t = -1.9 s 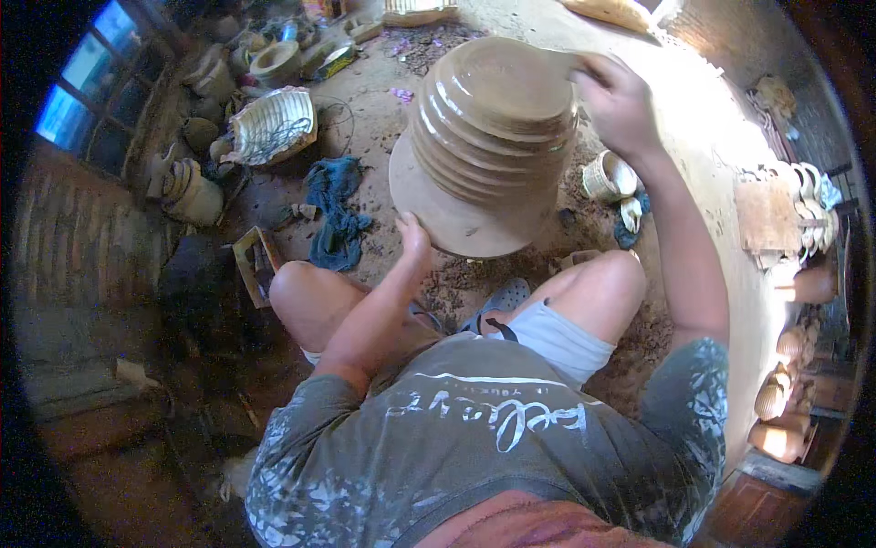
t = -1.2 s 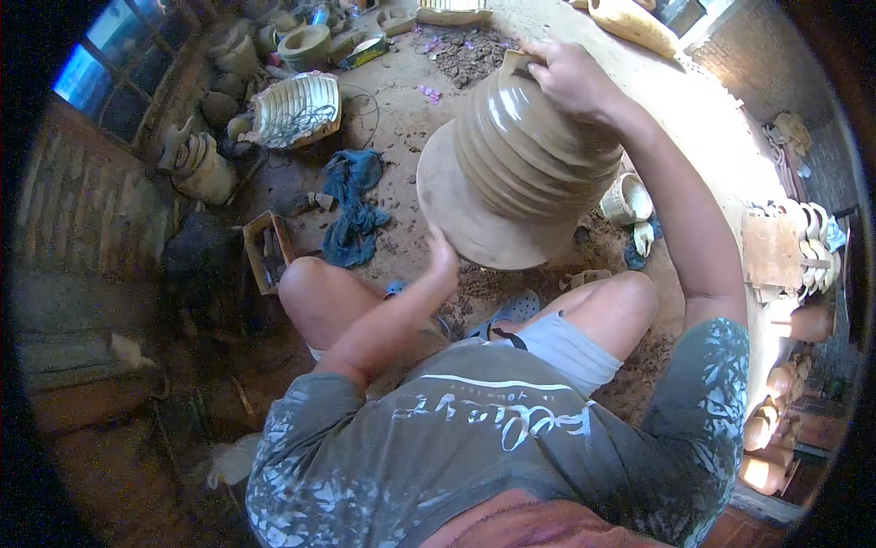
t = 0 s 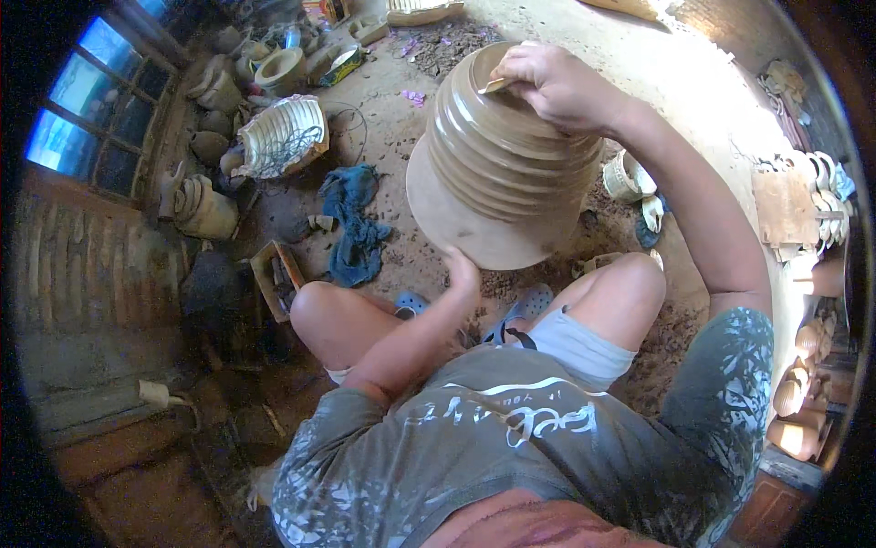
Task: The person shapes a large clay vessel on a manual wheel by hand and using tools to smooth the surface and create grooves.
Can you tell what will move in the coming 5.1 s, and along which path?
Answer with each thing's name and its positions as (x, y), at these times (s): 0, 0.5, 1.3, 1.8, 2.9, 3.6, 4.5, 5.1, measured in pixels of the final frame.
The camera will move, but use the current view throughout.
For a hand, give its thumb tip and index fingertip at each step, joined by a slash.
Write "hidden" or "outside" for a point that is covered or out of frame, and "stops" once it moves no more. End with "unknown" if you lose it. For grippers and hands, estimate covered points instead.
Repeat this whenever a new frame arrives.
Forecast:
thin blue-gray scraper: (495, 85) (504, 102) (515, 115) (529, 127) (575, 147) (523, 110) (655, 97) (478, 86)
left hand: (443, 239)/(457, 236) (440, 240)/(454, 233) (444, 237)/(460, 238) (432, 225)/(414, 232) (423, 230)/(422, 237) (437, 225)/(439, 232) (438, 239)/(432, 242) (428, 227)/(437, 232)
right hand: (516, 89)/(497, 78) (529, 98)/(509, 92) (538, 112)/(519, 106) (550, 122)/(534, 121) (594, 147)/(582, 138) (548, 108)/(528, 102) (662, 111)/(665, 110) (495, 88)/(475, 80)

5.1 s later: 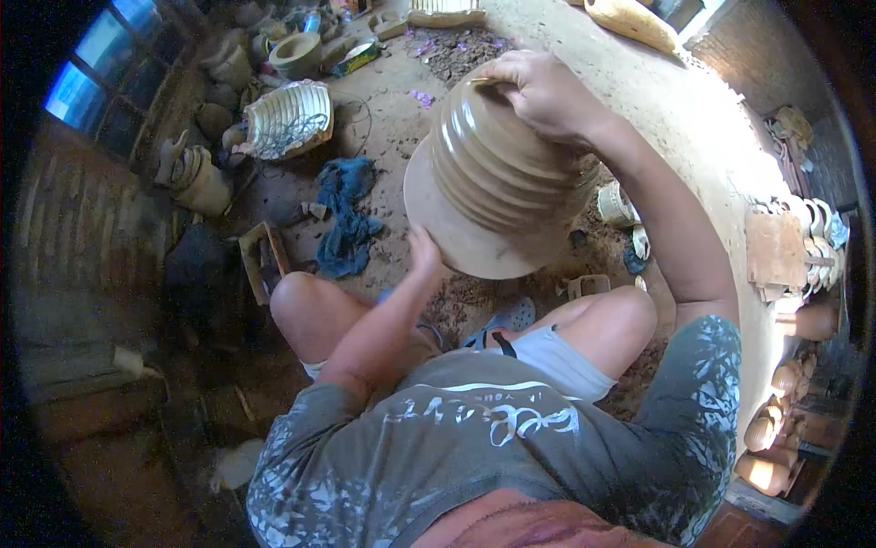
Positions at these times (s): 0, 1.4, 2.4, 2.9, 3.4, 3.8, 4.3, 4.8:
large ribbed clay vessel: (511, 151) (502, 150) (493, 150) (500, 146) (505, 147) (512, 148) (525, 144) (534, 146)
round pottery wheel: (485, 242) (475, 248) (468, 251) (471, 247) (469, 246) (468, 240) (476, 243) (481, 244)
thin blue-gray scraper: (483, 82) (514, 135) (524, 142) (540, 137) (632, 107) (619, 120) (619, 106) (624, 109)
left hand: (415, 221)/(422, 228) (428, 249)/(443, 243) (412, 233)/(433, 232) (406, 212)/(397, 221) (398, 181)/(383, 191) (427, 239)/(421, 241) (417, 235)/(431, 232) (423, 219)/(419, 226)
right hand: (500, 87)/(481, 76) (558, 139)/(523, 132) (566, 149)/(529, 138) (576, 146)/(541, 135) (635, 117)/(624, 100) (619, 137)/(618, 126) (623, 119)/(616, 104) (624, 124)/(617, 112)

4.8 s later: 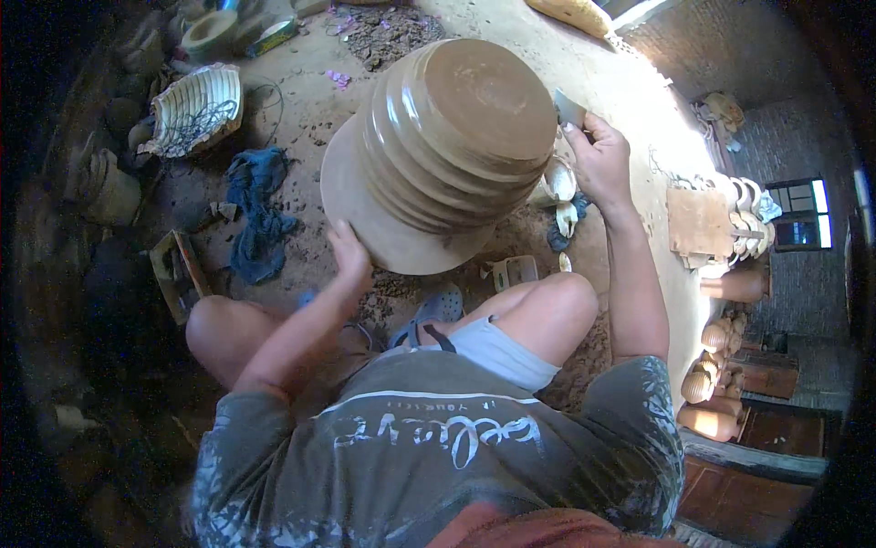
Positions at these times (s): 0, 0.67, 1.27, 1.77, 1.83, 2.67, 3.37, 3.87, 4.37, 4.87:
left hand: (341, 217)/(336, 223) (393, 259)/(386, 265) (383, 242)/(380, 245) (378, 244)/(365, 250) (353, 221)/(344, 229) (394, 257)/(382, 257) (338, 210)/(341, 220) (350, 213)/(349, 221) (367, 233)/(363, 237) (382, 238)/(376, 245)
right hand: (569, 125)/(562, 111) (576, 134)/(571, 120) (578, 128)/(578, 130) (575, 132)/(570, 117) (577, 134)/(572, 119) (576, 125)/(577, 127) (572, 132)/(569, 120) (577, 134)/(578, 135) (573, 129)/(572, 128) (580, 137)/(580, 143)

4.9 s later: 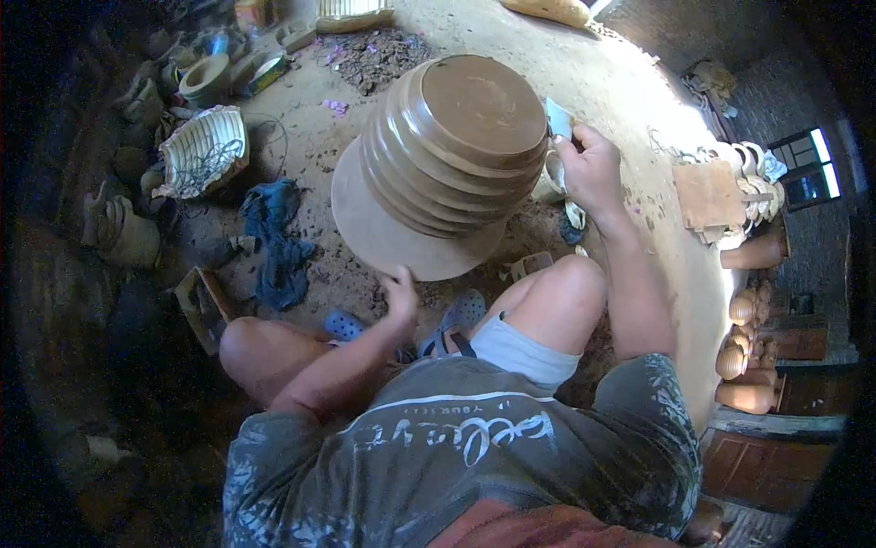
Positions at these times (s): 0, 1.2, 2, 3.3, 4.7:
large ribbed clay vessel: (456, 145) (458, 148) (437, 150) (435, 142) (419, 140)
thin blue-gray scraper: (558, 119) (438, 62) (432, 108) (416, 72) (455, 136)
left hand: (396, 259)/(391, 266) (391, 265)/(392, 269) (379, 258)/(385, 262) (324, 232)/(340, 228) (379, 263)/(391, 266)
right hand: (562, 139)/(563, 145) (454, 68)/(440, 57) (450, 118)/(433, 106) (425, 79)/(405, 70) (500, 136)/(458, 136)

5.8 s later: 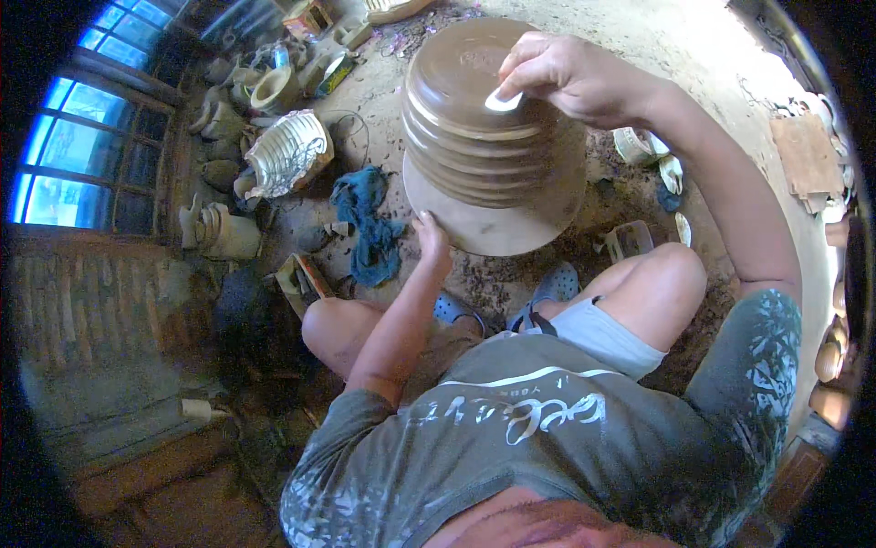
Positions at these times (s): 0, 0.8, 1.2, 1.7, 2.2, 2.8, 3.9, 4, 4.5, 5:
large ribbed clay vessel: (486, 114) (490, 110) (501, 107) (494, 102) (497, 97) (493, 92) (488, 112) stops
round pottery wheel: (493, 225) (490, 225) (503, 221) (493, 215) (498, 213) (487, 209) (479, 206) stops
thin blue-gray scraper: (502, 100) (572, 53) (581, 50) (580, 50) (576, 44) (565, 47) hidden hidden hidden hidden
yellow plastic shaping tool: hidden hidden hidden hidden hidden hidden (606, 387) (606, 387) (609, 385) (673, 250)
left hand: (422, 209)/(417, 214) (439, 222)/(441, 222) (434, 213)/(456, 212) (444, 218)/(457, 223) (439, 214)/(453, 218) (424, 191)/(403, 191) (436, 255)/(425, 213) (447, 269)/(441, 224) (477, 273)/(478, 260) (627, 240)/(632, 203)
right hand: (549, 93)/(503, 99) (580, 67)/(581, 50) (591, 64)/(585, 49) (588, 68)/(585, 56) (579, 62)/(578, 48) (573, 66)/(572, 50) (624, 361)/(628, 365) (631, 371)/(636, 377) (610, 395)/(614, 392) (672, 244)/(654, 247)

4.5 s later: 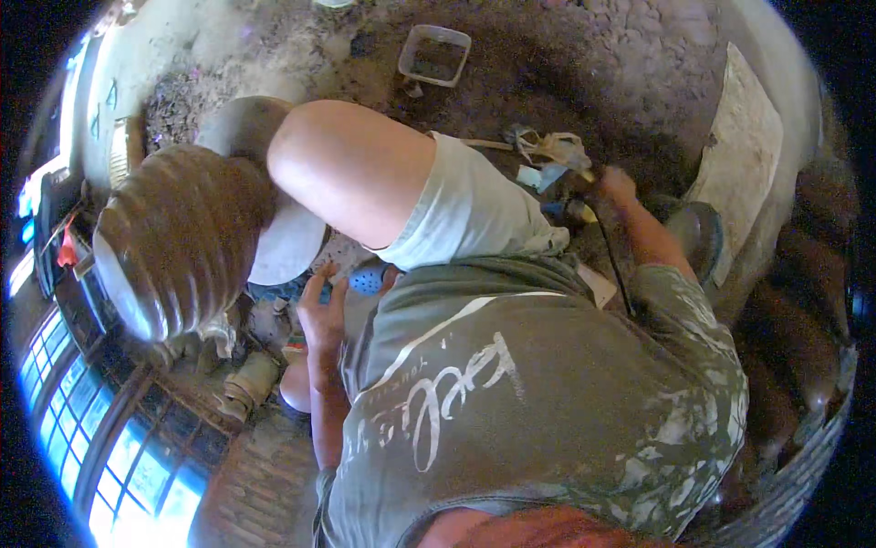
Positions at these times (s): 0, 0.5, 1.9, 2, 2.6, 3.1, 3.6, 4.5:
large ribbed clay vessel: (178, 241) (178, 241) (178, 241) (178, 241) (178, 241) (178, 241) (181, 251) (200, 193)
round pottery wheel: (283, 236) (283, 236) (283, 236) (283, 236) (283, 236) (283, 236) (297, 189) (314, 205)
yellow plastic shaping tool: (587, 175) (340, 150) (310, 303) (314, 298) (294, 206) hidden hidden (182, 110)
left hand: (339, 280)/(331, 269) (299, 219)/(258, 188) (305, 279)/(303, 272) (313, 285)/(312, 276) (311, 276)/(300, 275) (340, 280)/(291, 267) (366, 274)/(331, 255) (333, 226)/(355, 211)
right hand: (600, 180)/(602, 172) (363, 109)/(359, 137) (338, 280)/(339, 276) (341, 283)/(343, 276) (322, 200)/(313, 180) (432, 59)/(431, 56) (445, 76)/(448, 68) (205, 113)/(204, 96)

